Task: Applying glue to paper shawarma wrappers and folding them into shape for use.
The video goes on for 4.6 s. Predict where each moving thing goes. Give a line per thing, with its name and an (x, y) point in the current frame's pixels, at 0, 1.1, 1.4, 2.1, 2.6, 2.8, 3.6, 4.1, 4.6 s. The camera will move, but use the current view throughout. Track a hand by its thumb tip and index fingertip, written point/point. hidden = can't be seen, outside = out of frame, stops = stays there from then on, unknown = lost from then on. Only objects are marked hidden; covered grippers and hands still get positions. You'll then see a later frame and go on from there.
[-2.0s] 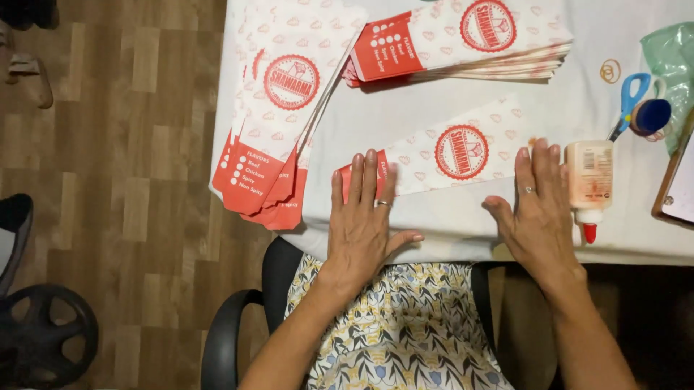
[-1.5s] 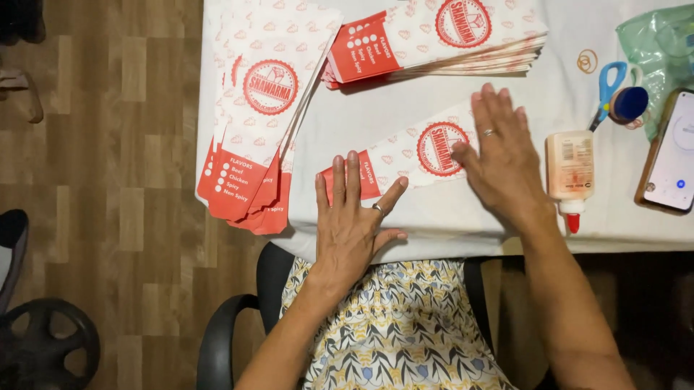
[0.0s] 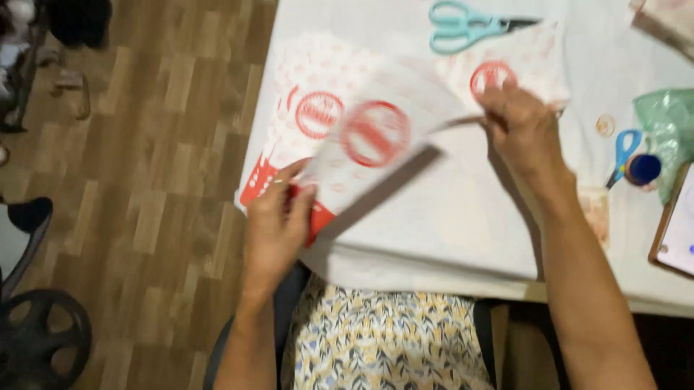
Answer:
glue bottle with red nozzle: (593, 214) (593, 214) (599, 210) (612, 198) (596, 200) (622, 203) (431, 204) (590, 200) (588, 201)
red and white shawarma wrapper: (363, 152) (304, 148) stops
red and white shawarma wrapper: (483, 82) (450, 188) (447, 179) (456, 179) (456, 179) (457, 180) (454, 163) (451, 180) (450, 181)
left hand: (314, 190)/(309, 170) (420, 202)/(415, 203) (401, 194)/(407, 199) (413, 167)/(400, 177) (412, 169)/(400, 175) (412, 168)/(402, 174) (408, 159)/(398, 169) (420, 194)/(410, 192) (396, 206)/(394, 205)
right hand: (484, 115)/(480, 104) (498, 216)/(505, 194) (559, 199)/(568, 193) (611, 200)/(646, 202) (588, 196)/(627, 198) (617, 200)/(656, 206) (431, 208)/(455, 198) (609, 181)/(617, 186) (514, 199)/(514, 200)

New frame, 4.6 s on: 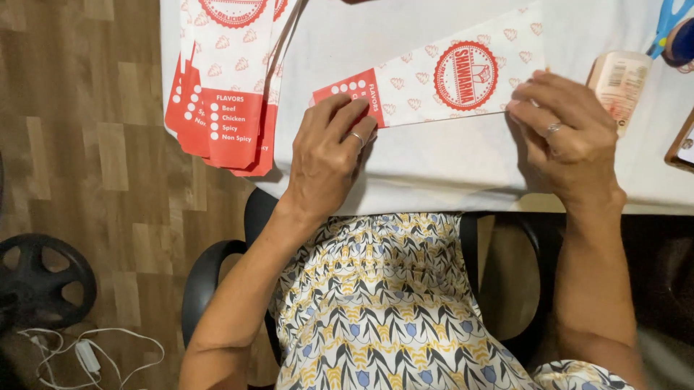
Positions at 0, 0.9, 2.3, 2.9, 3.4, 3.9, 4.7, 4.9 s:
glue bottle with red nozzle: (619, 89) (619, 89) (619, 89) (619, 89) (619, 89) (619, 89) (655, 121) (664, 132)
red and white shawarma wrapper: (439, 82) (441, 84) (440, 80) (439, 87) (306, 17) (221, 27) (218, 47) (218, 47)
red and white shawarma wrapper: outside outside outside outside outside (449, 93) (454, 94) (455, 91)
left hand: (371, 121)/(368, 120) (366, 121)/(380, 117) (317, 110)/(318, 63) (396, 127)/(361, 73) (255, 92)/(233, 52) (272, 85)/(222, 64) (433, 127)/(411, 106) (419, 118)/(412, 111)
right hand: (517, 103)/(518, 104) (501, 110)/(490, 107) (439, 126)/(526, 14) (504, 68)/(573, 3) outside (539, 116)/(535, 108) (651, 126)/(688, 111) (668, 133)/outside

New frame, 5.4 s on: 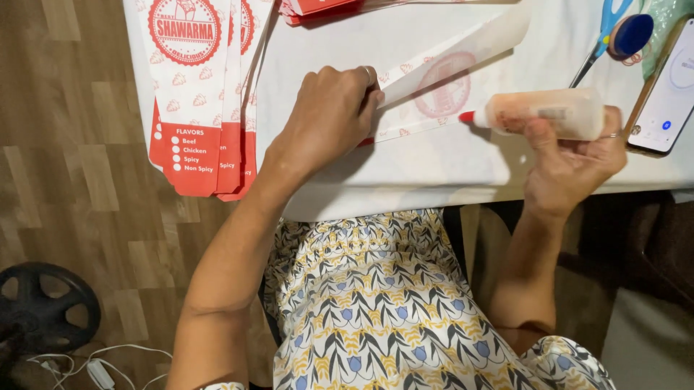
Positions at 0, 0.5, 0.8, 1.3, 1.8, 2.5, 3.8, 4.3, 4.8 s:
glue bottle with red nozzle: (539, 115) (610, 107) (545, 113) (380, 135) (558, 105) (556, 113) stops
red and white shawarma wrapper: (423, 92) (420, 90) (417, 89) (410, 74) (406, 97) (409, 98) (402, 89) stops
left hand: (374, 93)/(364, 104) (371, 89)/(362, 98) (371, 84)/(359, 98) (364, 77)/(357, 91) (369, 133)/(363, 124) (343, 143)/(335, 127) (321, 117)/(324, 115) (323, 118)/(327, 115) (372, 124)/(347, 125)
right hand: (537, 114)/(569, 115) (607, 99)/(643, 98) (547, 115)/(576, 120) (384, 140)/(408, 127) (573, 89)/(597, 78) (458, 121)/(457, 119) (451, 118)/(454, 117) (454, 115)/(458, 115) (423, 117)/(441, 119)

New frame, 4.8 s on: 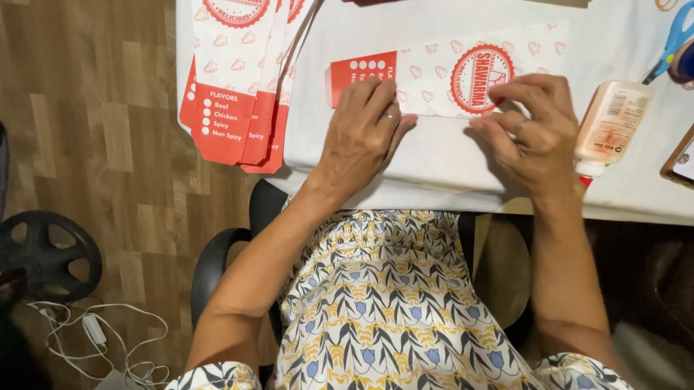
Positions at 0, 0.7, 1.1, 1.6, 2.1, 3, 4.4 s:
glue bottle with red nozzle: (611, 128) (611, 128) (611, 128) (611, 128) (611, 128) (607, 127) (630, 103)
red and white shawarma wrapper: (453, 81) (453, 80) (456, 80) (463, 85) outside (242, 41) (242, 41)
red and white shawarma wrapper: hidden hidden hidden outside outside (458, 69) (464, 67)
left hand: (419, 113)/(392, 111) (339, 97)/(347, 55) (370, 92)/(363, 39) (412, 98)/(391, 72) (168, 78)/outside (406, 111)/(404, 93) (398, 65)/(387, 69)
right hand: (470, 114)/(489, 118) (462, 115)/(513, 30) (433, 143)/(503, 66) (519, 102)/(581, 60) outside (589, 131)/(627, 116) (620, 92)/outside

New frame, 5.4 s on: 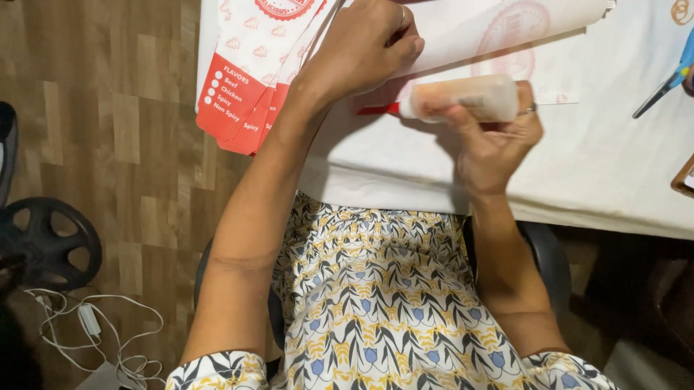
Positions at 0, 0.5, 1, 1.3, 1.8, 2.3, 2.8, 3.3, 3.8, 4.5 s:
glue bottle with red nozzle: (458, 100) (616, 98) (637, 117) (637, 117) (637, 117) (637, 117) (637, 117) (634, 117) (676, 121) (661, 97)
red and white shawarma wrapper: (483, 46) (475, 66) (476, 69) (476, 68) (476, 71) outside (276, 29) (267, 31) stops
red and white shawarma wrapper: hidden hidden hidden hidden hidden outside (493, 35) (469, 79) (469, 71) (473, 71)
left hand: (413, 43)/(387, 53) (423, 87)/(412, 87) (420, 95)/(419, 102) (381, 137)/(395, 105) (450, 91)/(426, 46) (257, 59)/(263, 7) (309, 70)/(272, 40) (441, 122)/(436, 100) (430, 97)/(432, 90) (428, 77)/(421, 82)
right hand: (451, 106)/(482, 94) (627, 82)/(663, 74) (521, 112)/(523, 93) (478, 142)/(531, 85) (517, 117)/(611, 72) outside (500, 69)/(487, 46) (617, 112)/outside outside (655, 88)/outside

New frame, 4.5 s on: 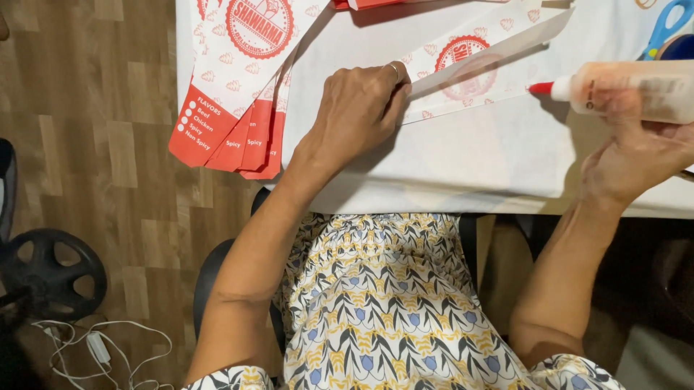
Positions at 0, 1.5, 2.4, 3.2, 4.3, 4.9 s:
glue bottle with red nozzle: (623, 91) (600, 112) (602, 107) (602, 107) (593, 109) (600, 122)
red and white shawarma wrapper: (442, 78) (439, 79) (440, 78) (404, 89) (250, 41) (250, 41)
red and white shawarma wrapper: outside outside outside outside (440, 100) (443, 101)
left hand: (400, 87)/(395, 92) (411, 131)/(414, 105) (373, 116)/(347, 117) (357, 119)/(356, 67) (420, 137)/(405, 115) (404, 104)/(391, 106)
right hand: (620, 82)/(678, 72) (609, 98)/(642, 87) (476, 113)/(559, 71) outside (575, 119)/(619, 99) (592, 123)/(626, 122)

